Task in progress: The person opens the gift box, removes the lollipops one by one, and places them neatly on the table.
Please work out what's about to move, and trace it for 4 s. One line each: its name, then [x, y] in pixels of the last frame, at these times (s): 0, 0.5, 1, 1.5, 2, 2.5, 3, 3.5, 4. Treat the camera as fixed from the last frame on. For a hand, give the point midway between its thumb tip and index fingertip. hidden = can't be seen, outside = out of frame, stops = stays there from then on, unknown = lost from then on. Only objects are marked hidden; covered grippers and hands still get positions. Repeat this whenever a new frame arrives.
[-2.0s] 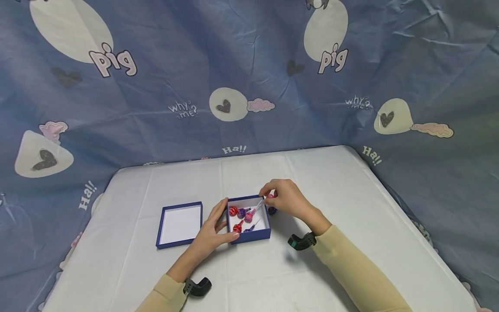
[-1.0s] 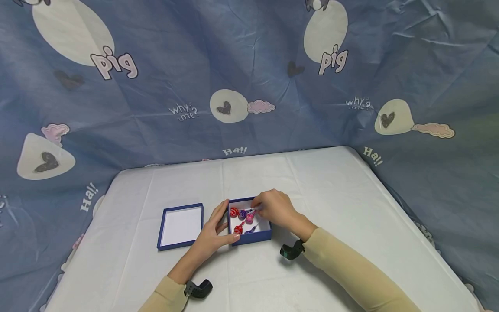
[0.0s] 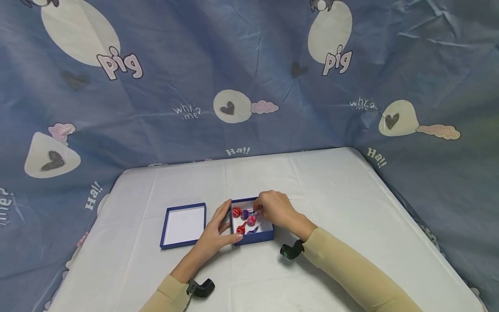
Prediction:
pink lollipop: [252, 220] [250, 219] [249, 217] [248, 213] [249, 207] [257, 201] [267, 201] [273, 201] [277, 206]
right hand: [253, 211] [253, 212] [252, 210] [252, 207] [253, 203] [261, 199] [270, 200] [276, 200] [282, 204]

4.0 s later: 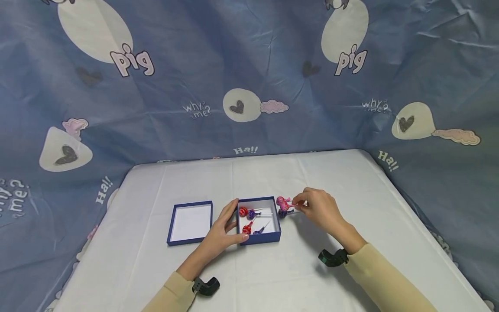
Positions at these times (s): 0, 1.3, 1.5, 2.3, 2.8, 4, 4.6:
pink lollipop: [285, 207] [286, 219] [286, 221] [285, 224] stops
right hand: [290, 206] [291, 218] [290, 220] [288, 224] [289, 225] [292, 218] [274, 207]

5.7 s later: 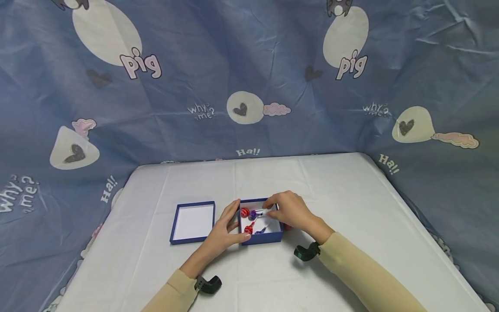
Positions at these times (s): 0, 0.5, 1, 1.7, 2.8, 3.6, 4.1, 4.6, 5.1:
purple lollipop: [253, 215] [253, 215] [253, 215] [253, 215] [253, 211] [253, 206] [258, 202] [270, 199] [279, 201]
right hand: [259, 212] [259, 214] [260, 214] [261, 212] [260, 207] [262, 202] [268, 198] [280, 196] [289, 199]

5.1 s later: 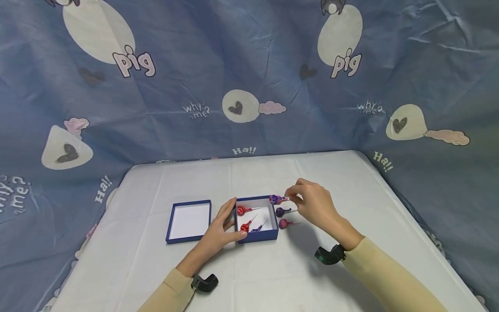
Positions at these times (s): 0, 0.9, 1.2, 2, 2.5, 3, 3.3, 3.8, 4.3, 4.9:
purple lollipop: [274, 199] [287, 210] [288, 215] [287, 229] [286, 233] stops
right hand: [284, 197] [297, 208] [298, 214] [296, 228] [295, 231] [294, 235] [295, 234] [297, 231] [295, 221] [285, 212]

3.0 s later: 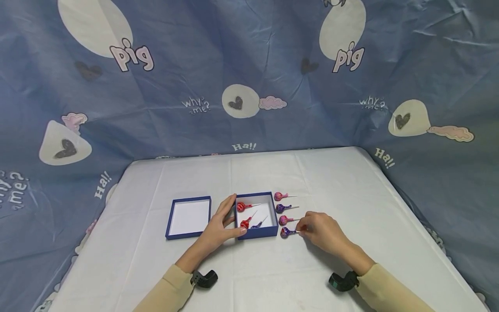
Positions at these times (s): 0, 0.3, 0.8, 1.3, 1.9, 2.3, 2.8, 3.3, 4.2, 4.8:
right hand: [294, 232] [295, 231] [297, 228] [295, 218] [285, 209] [279, 207] [268, 208] [261, 211] [255, 221] [256, 223]

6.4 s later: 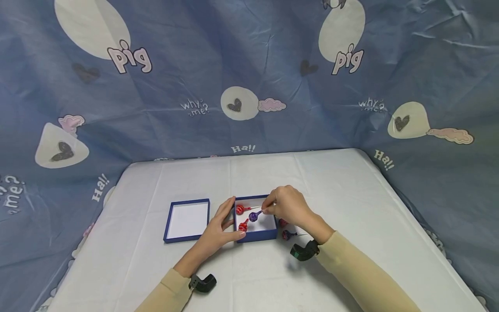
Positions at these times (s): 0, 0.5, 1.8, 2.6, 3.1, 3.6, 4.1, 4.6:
purple lollipop: [253, 217] [258, 208] [281, 195] [288, 197] [289, 199] [289, 202] stops
right hand: [258, 211] [263, 204] [286, 192] [293, 194] [294, 197] [293, 199] stops

